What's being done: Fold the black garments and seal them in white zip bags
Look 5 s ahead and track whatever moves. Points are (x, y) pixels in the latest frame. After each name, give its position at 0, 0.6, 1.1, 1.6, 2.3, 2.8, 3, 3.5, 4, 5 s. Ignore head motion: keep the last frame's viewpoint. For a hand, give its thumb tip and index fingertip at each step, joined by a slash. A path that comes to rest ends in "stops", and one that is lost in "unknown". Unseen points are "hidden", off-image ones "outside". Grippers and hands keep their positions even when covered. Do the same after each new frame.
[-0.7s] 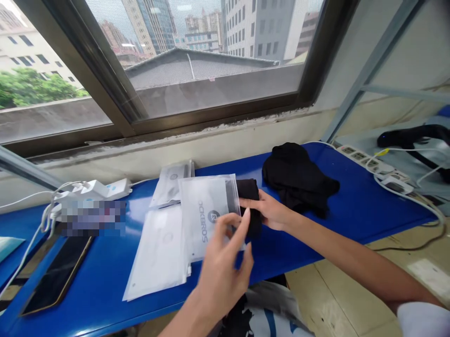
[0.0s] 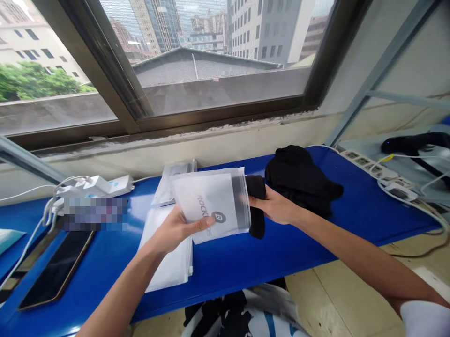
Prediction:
black garment: (253, 205) (237, 191) (231, 187) (214, 200) (217, 182) (217, 174) (220, 168) (229, 152) hidden hidden
white zip bag: (212, 203) (208, 206) (208, 205) (206, 202) (218, 183) (214, 180) (212, 193) (226, 152) (182, 151) (176, 182)
left hand: (214, 221)/(216, 209) (211, 208)/(211, 199) (215, 220)/(213, 202) (212, 212)/(209, 201) (174, 158)/(165, 140) (216, 158)/(216, 160) (222, 154)/(221, 158) (193, 148)/(191, 151) (162, 140)/(171, 144) (190, 168)/(178, 164)
right hand: (241, 197)/(233, 189) (231, 193)/(233, 167) (236, 217)/(220, 181) (226, 219)/(203, 205) (232, 169)/(230, 172) (225, 145)/(229, 150) (215, 158)/(219, 167) (274, 108)/(272, 118) (206, 167)/(217, 166) (230, 164)/(229, 164)

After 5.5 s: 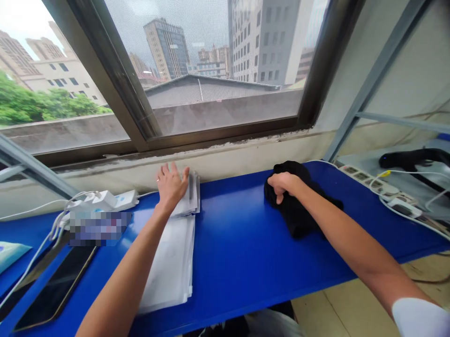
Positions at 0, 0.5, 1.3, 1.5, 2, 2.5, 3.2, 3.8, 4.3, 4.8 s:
black garment: (299, 195) (251, 167) (231, 187) (214, 189) (230, 226) (212, 209) (236, 172) (229, 212) (221, 167) (252, 243)
left hand: (189, 169)/(177, 163) (237, 205)/(239, 174) (175, 160)/(177, 163) (155, 149)/(161, 154) (236, 190)/(233, 190) (160, 156)/(157, 166) (174, 158)/(175, 160) (160, 147)/(151, 138) (146, 168)/(125, 151) (225, 296)/(238, 276)
right hand: (279, 204)/(275, 191) (261, 140)/(271, 126) (281, 135)/(288, 138) (274, 166)/(264, 153) (247, 196)/(243, 172) (261, 169)/(269, 170) (279, 124)/(278, 127) (287, 127)/(287, 121) (320, 146)/(338, 126) (279, 209)/(272, 200)

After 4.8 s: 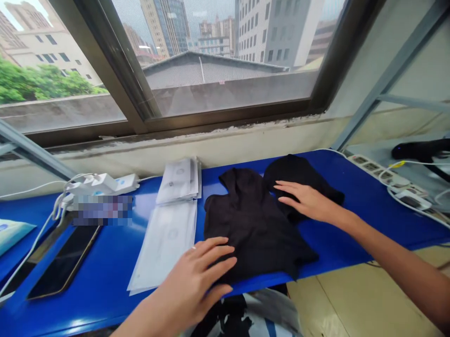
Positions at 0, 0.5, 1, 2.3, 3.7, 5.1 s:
black garment: (253, 229) (246, 232) (244, 240) (252, 234) (248, 222) (250, 221)
left hand: (225, 279)/(237, 261) (212, 285)/(227, 274) (201, 305)/(221, 295) (221, 165)/(220, 173) (232, 181)/(222, 169) (235, 212)/(233, 207)
right hand: (282, 197)/(274, 187) (302, 268)/(283, 259) (322, 269)/(284, 255) (249, 164)/(253, 166) (249, 177)/(249, 165) (275, 190)/(273, 194)

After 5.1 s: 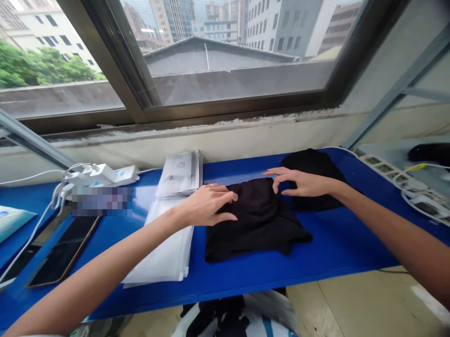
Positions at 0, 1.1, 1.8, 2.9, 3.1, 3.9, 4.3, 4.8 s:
black garment: (252, 220) (252, 209) (249, 209) (250, 210) (252, 210) (257, 217) (250, 219) (236, 210)
left hand: (236, 210)/(235, 205) (218, 180)/(226, 179) (228, 182)/(243, 173) (207, 233)/(229, 225) (215, 237)/(229, 230) (233, 231)/(249, 217) (230, 235)/(236, 226) (218, 220)/(218, 205)
right hand: (280, 189)/(277, 193) (268, 174)/(266, 174) (260, 171)/(256, 169) (300, 216)/(289, 219) (303, 212)/(292, 215) (302, 256)/(280, 261) (237, 194)/(231, 197) (220, 193)/(219, 194)

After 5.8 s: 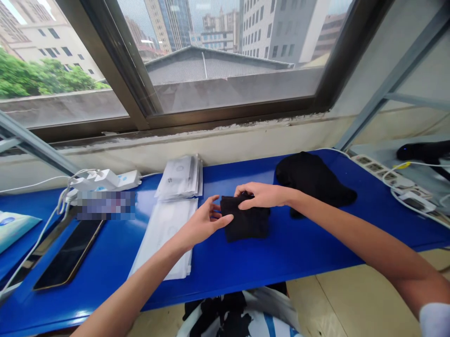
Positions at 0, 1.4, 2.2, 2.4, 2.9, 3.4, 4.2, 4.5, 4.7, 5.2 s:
black garment: (245, 217) hidden (249, 232) (248, 225) (258, 219) (243, 220) (228, 213) (222, 209) (218, 212) (193, 192)
white zip bag: (163, 231) (163, 231) (197, 227) (204, 225) (217, 218) (233, 223) (218, 217) (211, 212) (214, 215) (187, 195)
left hand: (234, 214)/(224, 198) (174, 235)/(179, 227) (211, 243)/(217, 215) (215, 252)/(226, 212) (223, 244)/(220, 215) (233, 242)/(223, 216) (215, 219)/(209, 207) (210, 217)/(204, 208) (210, 220)/(202, 210) (193, 201)/(188, 190)

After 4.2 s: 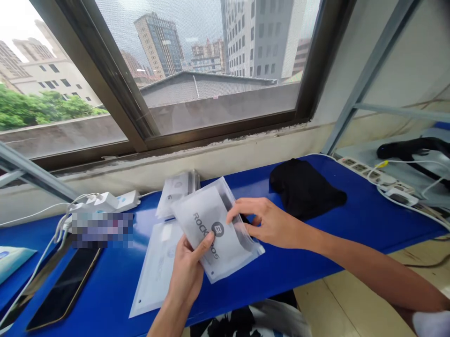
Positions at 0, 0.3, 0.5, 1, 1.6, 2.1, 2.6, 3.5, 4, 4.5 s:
black garment: (226, 225) (221, 222) (217, 225) (192, 208) (220, 183) (217, 189) (228, 157) hidden hidden hidden
white zip bag: (217, 229) (210, 225) (213, 228) (187, 210) (221, 184) (218, 189) (231, 153) (174, 194) (182, 195) (185, 194)
left hand: (215, 232)/(209, 221) (210, 230)/(204, 222) (210, 233)/(203, 225) (193, 216)/(188, 206) (214, 170)/(219, 169) (214, 157)/(214, 161) (183, 153)/(184, 149) (168, 174)/(168, 181) (177, 176)/(175, 177) (179, 181)/(175, 181)
right hand: (235, 228)/(225, 216) (234, 221)/(231, 213) (230, 228)/(218, 223) (230, 219)/(219, 191) (219, 160)/(223, 151) (222, 153)/(223, 161) (268, 110)/(269, 118) (184, 196)/(187, 191) (167, 194)/(172, 179) (181, 191)/(181, 175)

